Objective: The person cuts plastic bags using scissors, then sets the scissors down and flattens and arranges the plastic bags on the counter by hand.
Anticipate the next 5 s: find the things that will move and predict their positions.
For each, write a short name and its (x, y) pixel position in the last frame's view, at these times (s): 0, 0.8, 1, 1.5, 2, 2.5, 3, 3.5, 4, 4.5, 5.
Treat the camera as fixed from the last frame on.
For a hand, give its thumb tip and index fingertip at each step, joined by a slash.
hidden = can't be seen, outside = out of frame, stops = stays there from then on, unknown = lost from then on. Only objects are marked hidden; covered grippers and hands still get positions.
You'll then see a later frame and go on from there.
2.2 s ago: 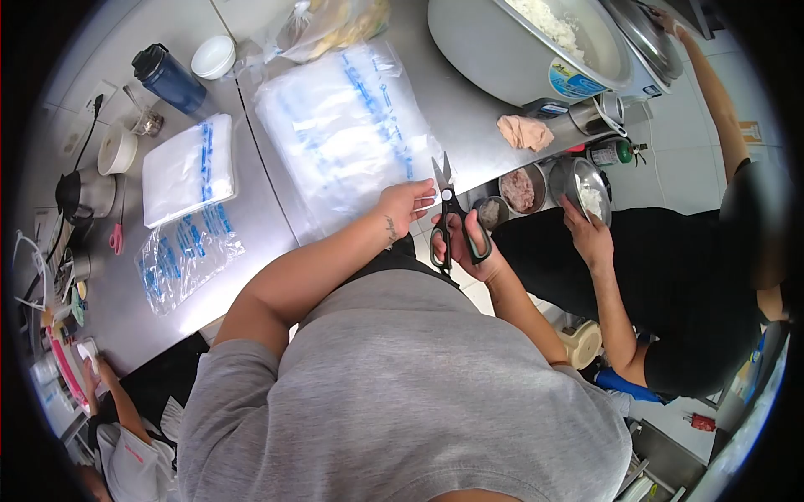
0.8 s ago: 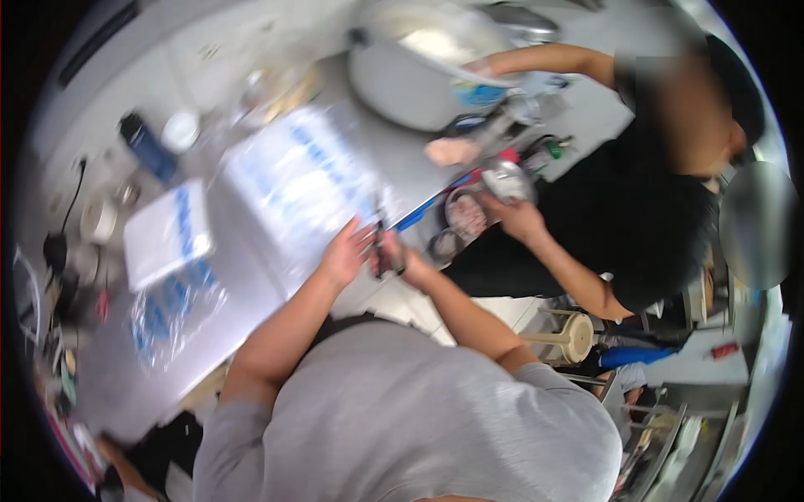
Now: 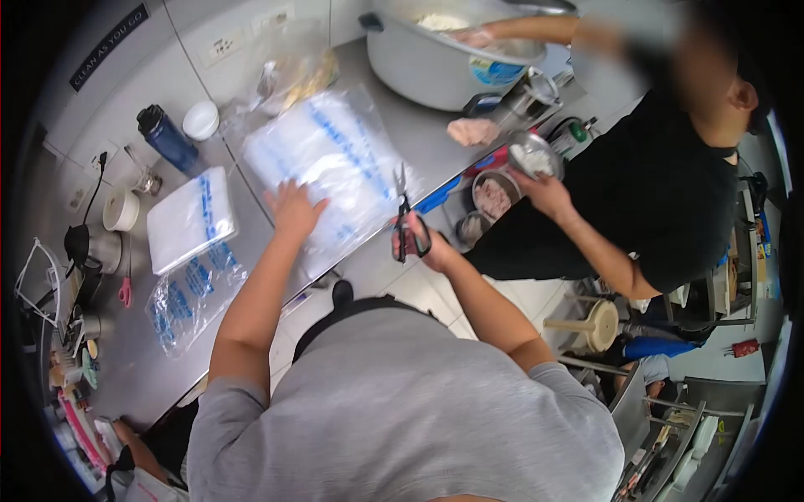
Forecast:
black-handled scissors: (404, 213) (403, 203) (413, 198) (413, 204) (389, 220) (387, 216) (388, 214) (386, 225) (387, 221) (388, 220) (410, 196)
clear plastic bag with blue print: (324, 173) (322, 163) (325, 160) (325, 162) (323, 162) (327, 160) (327, 163) (328, 166) (326, 170) (326, 177) (335, 188)
left hand: (327, 203)/(307, 184) (384, 199)/(378, 171) (326, 174)/(303, 157) (314, 186)/(309, 162) (371, 208)/(376, 177) (365, 207)/(370, 181) (371, 206)/(376, 187) (361, 207)/(366, 203) (367, 219)/(373, 215) (369, 228)/(374, 225) (374, 254)/(383, 250)
right hand: (415, 212)/(392, 223) (414, 201)/(391, 216) (422, 197)/(400, 212) (422, 203)/(400, 215) (404, 222)/(377, 237) (405, 214)/(377, 233) (403, 215)/(375, 229) (409, 218)/(375, 244) (404, 220)/(373, 234) (408, 217)/(373, 237) (423, 194)/(392, 202)

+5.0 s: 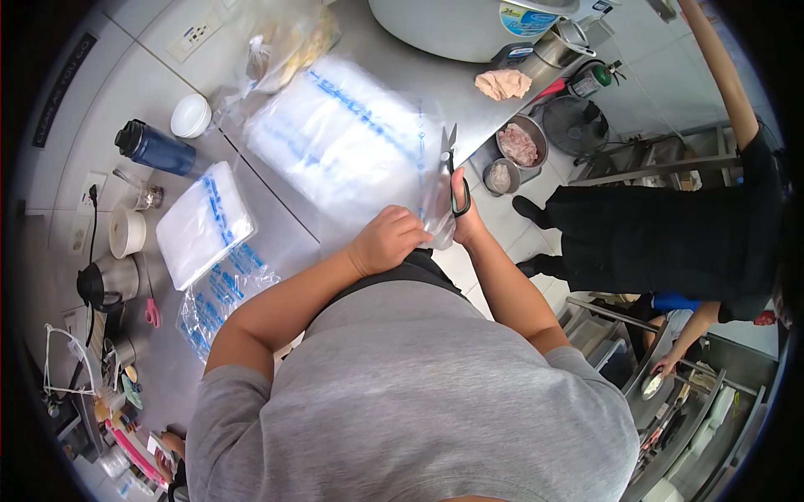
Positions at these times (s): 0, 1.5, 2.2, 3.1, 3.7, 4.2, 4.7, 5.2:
black-handled scissors: (448, 169) (465, 171) (417, 183) (420, 183) (424, 182) (430, 173) (445, 142) (478, 129)
clear plastic bag with blue print: (364, 176) (303, 189) (301, 194) (301, 194) (301, 194) hidden hidden hidden
clear plastic bag with blue print: hidden (346, 126) (346, 126) (334, 130) (335, 128) (336, 148) (350, 160) (315, 166)
left hand: (418, 242)/(427, 238) (370, 171)/(368, 161) (372, 158)/(366, 156) (400, 168)/(395, 144) (396, 162)/(402, 160) (416, 180)/(420, 178) (435, 204)/(439, 204) (358, 227)/(353, 222)
right hand: (465, 168)/(427, 175) (470, 183)/(448, 184) (437, 179)/(408, 205) (423, 183)/(416, 202) (423, 187)/(420, 203) (427, 175)/(428, 196) (438, 135)/(437, 152) (462, 128)/(467, 139)

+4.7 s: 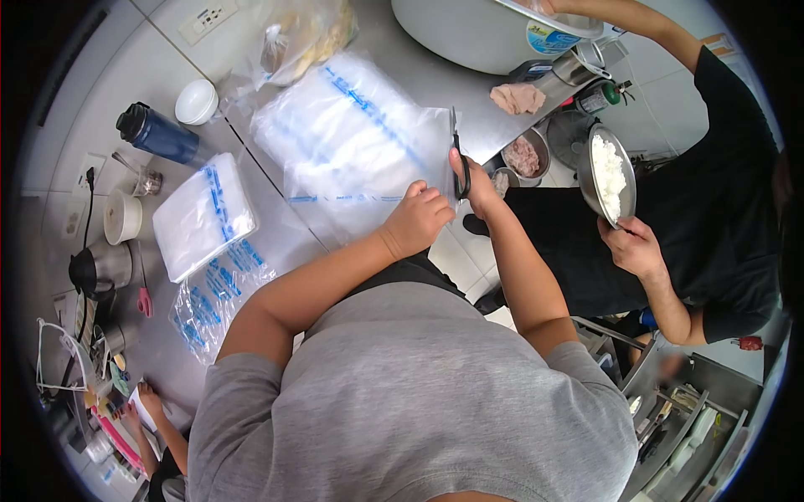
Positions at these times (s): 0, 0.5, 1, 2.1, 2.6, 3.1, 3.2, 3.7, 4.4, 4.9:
black-handled scissors: (457, 154) (492, 145) (444, 199) (429, 217) (434, 217) (436, 198) (437, 198) (442, 190) (453, 174) (452, 170)
clear plastic bag with blue print: (367, 169) (327, 170) (316, 185) (318, 192) (316, 186) (317, 188) (319, 185) (319, 185) hidden hidden
left hand: (444, 217)/(448, 217) (363, 232)/(358, 227) (376, 181)/(369, 183) (393, 190)/(387, 174) (377, 168)/(374, 168) (388, 177)/(382, 173) (398, 180)/(390, 166) (414, 182)/(400, 156) (419, 170)/(418, 162) (425, 167)/(425, 166)
right hand: (452, 147)/(447, 162) (477, 142)/(479, 153) (444, 215)/(438, 218) (431, 225)/(425, 235) (441, 226)/(428, 238) (442, 204)/(431, 218) (439, 208)/(435, 220) (452, 200)/(443, 211) (479, 166)/(448, 200) (478, 161)/(441, 195)

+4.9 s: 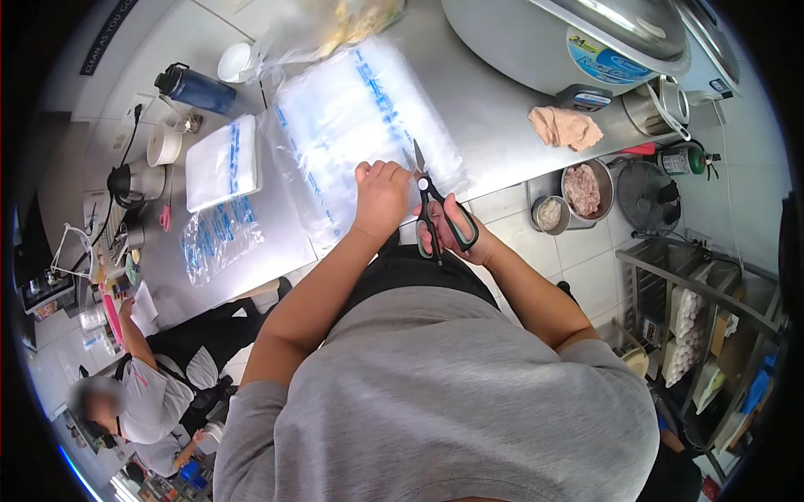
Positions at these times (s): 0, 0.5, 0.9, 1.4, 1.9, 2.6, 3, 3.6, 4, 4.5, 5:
black-handled scissors: (428, 193) (433, 176) (451, 138) (450, 103) (467, 83) (480, 115) (484, 111) stops
clear plastic bag with blue print: (364, 132) (359, 143) (372, 142) (375, 152) (360, 139) (372, 141) (368, 139) (367, 139) (367, 139) (360, 137) (358, 145)
left hand: (408, 180)/(409, 179) (416, 192)/(415, 191) (426, 213)/(431, 210) (453, 258)/(457, 256) (418, 169)/(414, 166) (408, 191)/(407, 173) (391, 157)/(381, 160) (402, 169)/(402, 166) (376, 150)/(381, 153) (363, 144)/(370, 139) (241, 131)/(253, 113)
right hand: (456, 191)/(414, 215) (452, 177)/(415, 202) (456, 125)/(428, 152) (453, 86)/(425, 109) (450, 102)/(482, 94) (474, 141)/(493, 118) (486, 133)/(500, 111) (489, 134)/(507, 116) (430, 174)/(424, 146) (441, 179)/(429, 174) (429, 171)/(421, 157)

